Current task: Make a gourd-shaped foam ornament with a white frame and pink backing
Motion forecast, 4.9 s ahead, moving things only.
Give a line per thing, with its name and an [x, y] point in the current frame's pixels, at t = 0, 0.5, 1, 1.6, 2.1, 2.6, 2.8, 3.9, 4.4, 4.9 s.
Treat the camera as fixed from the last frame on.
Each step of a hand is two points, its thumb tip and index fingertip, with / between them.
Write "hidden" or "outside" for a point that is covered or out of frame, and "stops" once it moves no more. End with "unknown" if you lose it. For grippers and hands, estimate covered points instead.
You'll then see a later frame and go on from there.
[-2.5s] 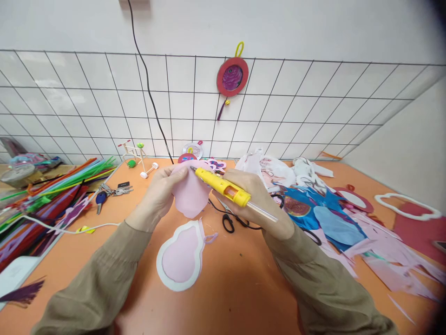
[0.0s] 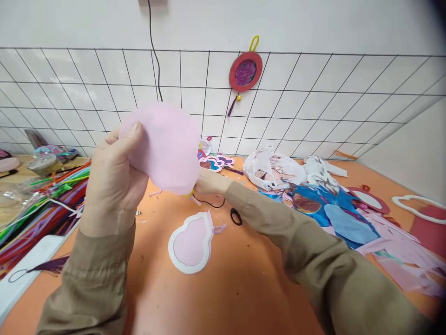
pink gourd-shaped foam sheet: [166, 147] [181, 158] [219, 218] [232, 275] [234, 294] [237, 305] [239, 309] [235, 307] [231, 304] [227, 301]
small pink pipe-cleaner loop: [220, 229] [220, 229] [229, 228] [243, 227] [239, 249] [237, 251] [238, 253] [235, 252] [235, 248] [234, 243]
left hand: [143, 120]/[145, 124] [162, 132]/[171, 133] [221, 190]/[218, 195] [234, 241]/[232, 243] [235, 253]/[237, 263] [239, 263]/[239, 273] [245, 267]/[239, 273] [246, 266]/[237, 270] [243, 265]/[231, 271] [244, 267]/[230, 271]

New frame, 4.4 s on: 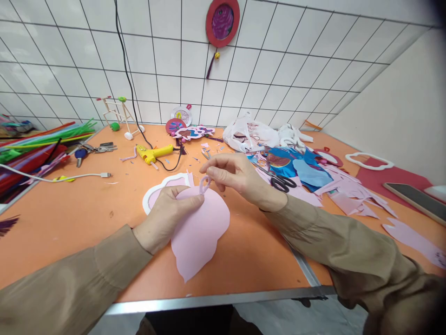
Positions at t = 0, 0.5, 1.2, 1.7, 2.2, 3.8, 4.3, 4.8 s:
pink gourd-shaped foam sheet: [199, 231] [195, 229] [196, 228] [195, 229] [197, 228] [207, 238] [199, 238] [181, 201]
yellow hot glue gun: [153, 154] [153, 154] [153, 154] [153, 154] [153, 154] [153, 154] [149, 141] [234, 141]
left hand: [211, 195]/[200, 206] [211, 196]/[200, 207] [208, 194]/[199, 204] [209, 195]/[195, 205] [207, 194]/[200, 200] [212, 203]/[211, 213] [202, 204]/[207, 210] [183, 173]/[186, 179]
right hand: [202, 175]/[204, 180] [199, 193]/[205, 196] [199, 190]/[208, 192] [199, 191]/[206, 195] [196, 190]/[206, 192] [179, 153]/[174, 154] [165, 141]/[153, 135] [216, 157]/[210, 152]

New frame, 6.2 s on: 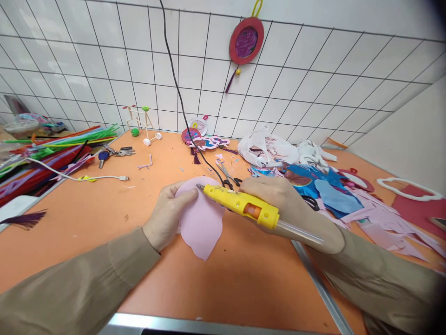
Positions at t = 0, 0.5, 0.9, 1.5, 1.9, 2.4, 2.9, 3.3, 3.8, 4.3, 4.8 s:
pink gourd-shaped foam sheet: [201, 218] [202, 218] [201, 215] [215, 243] [209, 235] [183, 188] [195, 204] [204, 214] [209, 221] [210, 225] [210, 229]
yellow hot glue gun: [240, 204] [242, 203] [250, 195] [180, 148] [174, 158] stops
small pink pipe-cleaner loop: hidden hidden hidden hidden hidden [211, 213] [223, 191] [235, 169] [230, 179] stops
left hand: [204, 188]/[208, 194] [204, 188]/[208, 194] [202, 187]/[203, 178] [211, 211]/[218, 213] [207, 206]/[212, 207] [175, 168]/[170, 168] [195, 181]/[197, 183] [206, 188]/[206, 189] [213, 190]/[212, 197] [215, 191]/[215, 198] [217, 196]/[216, 193]
right hand: [240, 200]/[253, 208] [240, 199]/[254, 207] [243, 190]/[256, 198] [193, 153]/[177, 136] [195, 153]/[180, 149] [218, 208]/[215, 209] [225, 197]/[229, 203] [233, 173]/[226, 164] [231, 178]/[227, 175] [224, 187]/[223, 187] [225, 182]/[217, 182]

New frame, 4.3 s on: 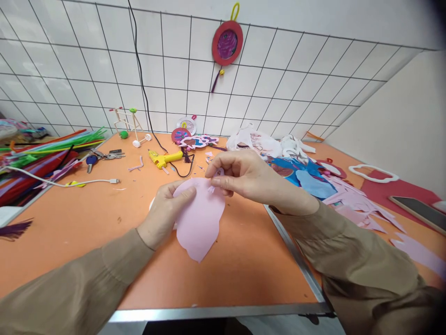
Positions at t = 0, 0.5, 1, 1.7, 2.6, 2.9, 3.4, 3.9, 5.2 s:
pink gourd-shaped foam sheet: [199, 218] [201, 222] [204, 229] [214, 238] [214, 238] [214, 238] [214, 238] [214, 237] [209, 238]
small pink pipe-cleaner loop: [215, 179] [215, 176] [212, 179] [208, 183] [205, 180] [206, 182] [206, 181] [222, 175] [216, 190]
left hand: [203, 186]/[204, 193] [205, 191]/[205, 189] [208, 202]/[200, 176] [209, 197]/[206, 209] [209, 195]/[209, 204] [213, 198]/[212, 206] [207, 195]/[208, 204] [208, 215]/[202, 209] [209, 197]/[206, 206]
right hand: [210, 182]/[209, 182] [212, 177]/[205, 177] [205, 182]/[205, 182] [200, 188]/[206, 191] [201, 193]/[203, 190] [200, 195]/[204, 192] [207, 186]/[200, 178] [220, 177]/[220, 175] [215, 192]/[211, 188]

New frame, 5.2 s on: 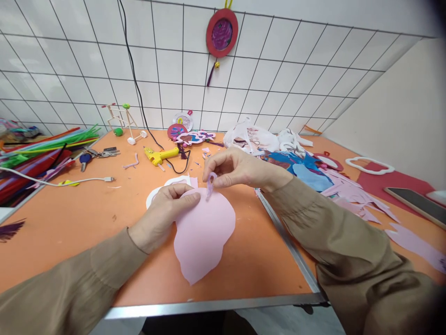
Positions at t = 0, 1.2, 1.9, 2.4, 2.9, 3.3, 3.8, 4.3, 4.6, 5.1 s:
pink gourd-shaped foam sheet: [203, 234] [203, 234] [204, 235] [199, 226] [199, 225] [196, 225] stops
small pink pipe-cleaner loop: [210, 185] [205, 185] [202, 185] [197, 181] [195, 183] stops
left hand: [204, 193]/[201, 202] [210, 197]/[208, 192] [209, 197]/[208, 194] [205, 190]/[200, 186] [205, 193]/[198, 190] [204, 192]/[189, 188] [205, 189]/[200, 196] [203, 189]/[197, 195] stops
right hand: [209, 187]/[205, 184] [203, 188]/[200, 185] [202, 186]/[198, 187] [199, 186]/[196, 186] [195, 186]/[199, 188] [193, 193]/[198, 193] [193, 189]/[201, 191] [193, 191]/[198, 189] [196, 190]/[195, 187] [212, 148]/[226, 165]

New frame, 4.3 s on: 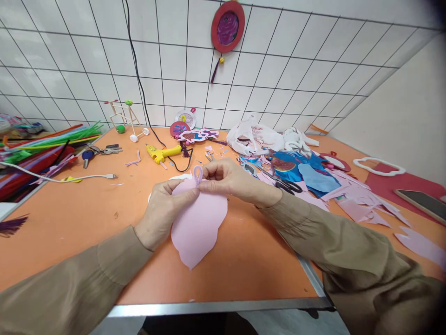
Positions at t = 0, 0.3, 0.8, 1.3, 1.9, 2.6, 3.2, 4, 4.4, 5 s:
pink gourd-shaped foam sheet: [197, 221] [197, 221] [196, 222] [196, 220] [198, 225] [196, 229] [201, 226] [200, 231] [204, 222] [220, 174]
small pink pipe-cleaner loop: [197, 175] [197, 176] [197, 178] [197, 177] [201, 181] [199, 185] [199, 179] [201, 184] [206, 180] [238, 140]
left hand: [207, 188]/[200, 194] [206, 187]/[199, 194] [206, 188]/[198, 196] [206, 187]/[197, 196] [208, 190]/[203, 195] [211, 192]/[201, 202] [208, 189]/[204, 199] [212, 197]/[207, 200] [213, 199]/[209, 197] [216, 205]/[211, 212]
right hand: [196, 189]/[201, 188] [199, 188]/[198, 186] [216, 145]/[230, 163] [222, 144]/[230, 146] [200, 175]/[194, 178] [198, 179]/[196, 185] [195, 180]/[201, 186] [198, 178]/[198, 181] [204, 170]/[205, 175] [240, 126]/[241, 134]

